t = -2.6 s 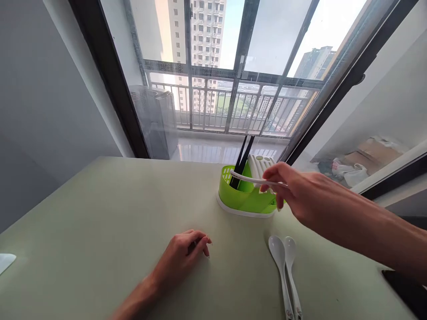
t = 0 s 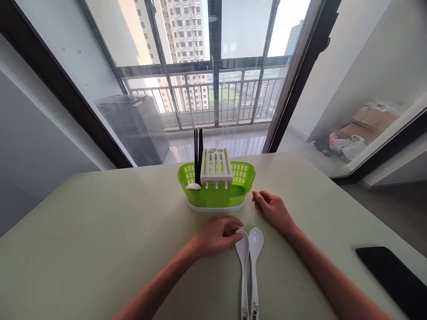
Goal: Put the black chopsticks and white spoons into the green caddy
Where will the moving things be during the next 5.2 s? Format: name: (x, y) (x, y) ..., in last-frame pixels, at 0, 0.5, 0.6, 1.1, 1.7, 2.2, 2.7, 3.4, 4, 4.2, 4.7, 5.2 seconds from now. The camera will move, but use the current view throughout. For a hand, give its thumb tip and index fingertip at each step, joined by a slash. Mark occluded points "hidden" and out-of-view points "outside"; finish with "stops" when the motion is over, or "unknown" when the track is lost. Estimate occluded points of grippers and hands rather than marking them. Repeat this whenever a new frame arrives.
white spoon: (244, 267) (194, 259) (173, 237) (169, 171) (180, 184) stops
white spoon: (254, 265) (254, 265) (254, 265) (254, 265) (254, 265) (254, 265) (272, 262) (158, 167) (177, 178) (181, 179) (187, 179) (237, 158)
left hand: (244, 235)/(245, 230) (193, 242)/(197, 247) (150, 204)/(155, 200) (157, 169)/(161, 165) (174, 186)/(183, 181) (239, 258)/(240, 236) (284, 274)/(264, 272) (151, 168)/(153, 164) (171, 178)/(179, 174) (166, 191)/(169, 179) (169, 194)/(183, 181) (147, 210)/(145, 192)
right hand: (254, 192)/(255, 204) (253, 194)/(254, 206) (253, 194)/(253, 206) (250, 196)/(252, 207) (250, 195)/(253, 208) (250, 196)/(253, 209) (250, 197)/(253, 209) (249, 197)/(252, 210) (248, 198)/(253, 210) (252, 198)/(254, 198) (241, 212)/(243, 202) (239, 209)/(240, 200)

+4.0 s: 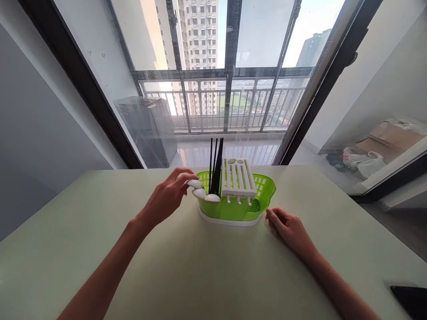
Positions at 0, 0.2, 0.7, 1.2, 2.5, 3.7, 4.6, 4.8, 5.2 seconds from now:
green utensil caddy: (236, 196) (236, 196) (236, 196) (236, 199) (282, 181) stops
white spoon: (195, 184) (199, 186) (203, 186) (255, 168) stops
left hand: (190, 184)/(198, 180) (184, 197)/(187, 185) (187, 201)/(204, 189) (163, 215)/(163, 197) (154, 225)/(157, 219) (171, 241)/(177, 245) stops
right hand: (268, 212)/(271, 225) (273, 213)/(274, 213) (261, 227)/(264, 216) (258, 224)/(259, 214) unknown

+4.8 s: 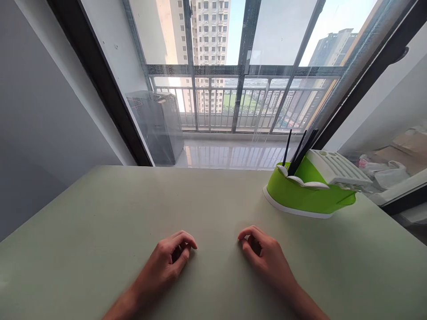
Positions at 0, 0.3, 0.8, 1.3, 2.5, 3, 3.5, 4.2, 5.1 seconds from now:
green utensil caddy: (312, 188) (312, 188) (312, 188) (312, 188) hidden (301, 195) (245, 222) (239, 227) (241, 229)
bunch of black chopsticks: (299, 154) (299, 154) (299, 154) (299, 154) (299, 154) (299, 154) (299, 154) (299, 154) (200, 192)
left hand: (190, 248)/(195, 253) (190, 249)/(195, 253) (189, 250)/(195, 253) (190, 249)/(195, 254) (191, 252)/(196, 257) (194, 250)/(197, 256) (188, 246)/(194, 251) (160, 221)/(170, 212) (179, 131)/(161, 151)

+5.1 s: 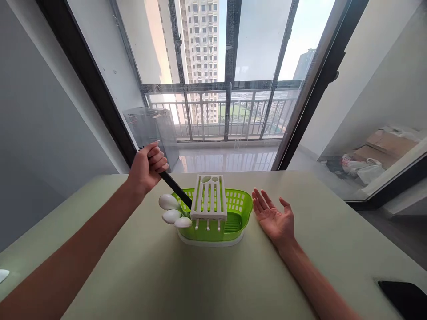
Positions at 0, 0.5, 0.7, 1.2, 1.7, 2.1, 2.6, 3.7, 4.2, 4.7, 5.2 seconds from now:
bunch of black chopsticks: (169, 181) (97, 227) (85, 256) (112, 224) (77, 274) (73, 269) stops
white spoon: (183, 222) (183, 222) (183, 222) (183, 222) (183, 222) (183, 222) (186, 222) (181, 193) (174, 187) (133, 228) (117, 267)
white spoon: (171, 216) (171, 216) (171, 216) (171, 216) (171, 216) (171, 216) (176, 220) (177, 199) (170, 194) (114, 235) (85, 294)
white spoon: (169, 203) (169, 203) (169, 203) (169, 203) (169, 203) (169, 203) hidden (176, 196) (172, 187) (126, 224) (97, 278)
left hand: (162, 144)/(148, 159) (112, 178)/(97, 184) (122, 195)/(107, 206) (124, 218)/(121, 224) (121, 226)/(115, 222) (169, 239)/(156, 197) (199, 221)/(197, 216) (192, 176)/(186, 189) (170, 152)/(165, 170) (145, 188)/(141, 202) (140, 223)/(128, 237)
right hand: (277, 199)/(264, 191) (272, 200)/(262, 192) (272, 201)/(263, 193) (271, 202)/(263, 194) (270, 201)/(262, 194) (268, 201)/(261, 194) stops

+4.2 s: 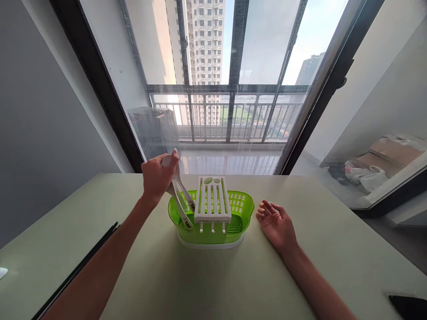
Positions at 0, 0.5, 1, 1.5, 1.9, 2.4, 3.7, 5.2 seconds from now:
green utensil caddy: (211, 215) (211, 215) (211, 215) (211, 215) (211, 215) (195, 204) (131, 191) (131, 191)
white spoon: (180, 188) (136, 229) (119, 269) (131, 276) (130, 269) stops
white spoon: (176, 196) (117, 236) (86, 296) (101, 299) (116, 265) stops
white spoon: (177, 188) (130, 224) (100, 279) hidden hidden hidden (113, 261) (113, 261)
left hand: (177, 153)/(171, 171) (150, 188)/(144, 202) (143, 224)/(130, 237) (146, 230)/(138, 238) (171, 206)/(168, 191) (189, 201)/(199, 192) (217, 253)/(219, 229) (215, 256)/(222, 231)

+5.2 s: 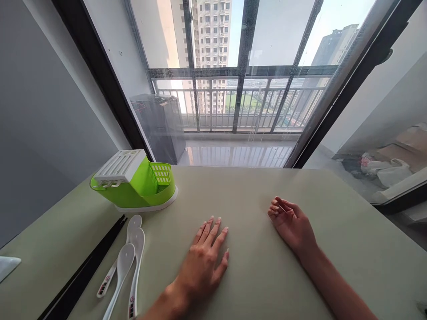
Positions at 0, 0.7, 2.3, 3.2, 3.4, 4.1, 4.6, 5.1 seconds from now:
bunch of black chopsticks: (85, 269) (85, 269) (91, 264) (137, 256) (150, 253) (227, 260) (235, 264) (234, 266)
left hand: (225, 253)/(232, 228) (220, 300)/(228, 260) (93, 275)/(76, 283) unknown
right hand: (283, 202)/(281, 199) (245, 227)/(242, 211) (247, 226)/(241, 213) (247, 225)/(240, 213) (248, 225)/(240, 213) (238, 233)/(229, 212) (234, 241)/(228, 216) (234, 244)/(221, 227)

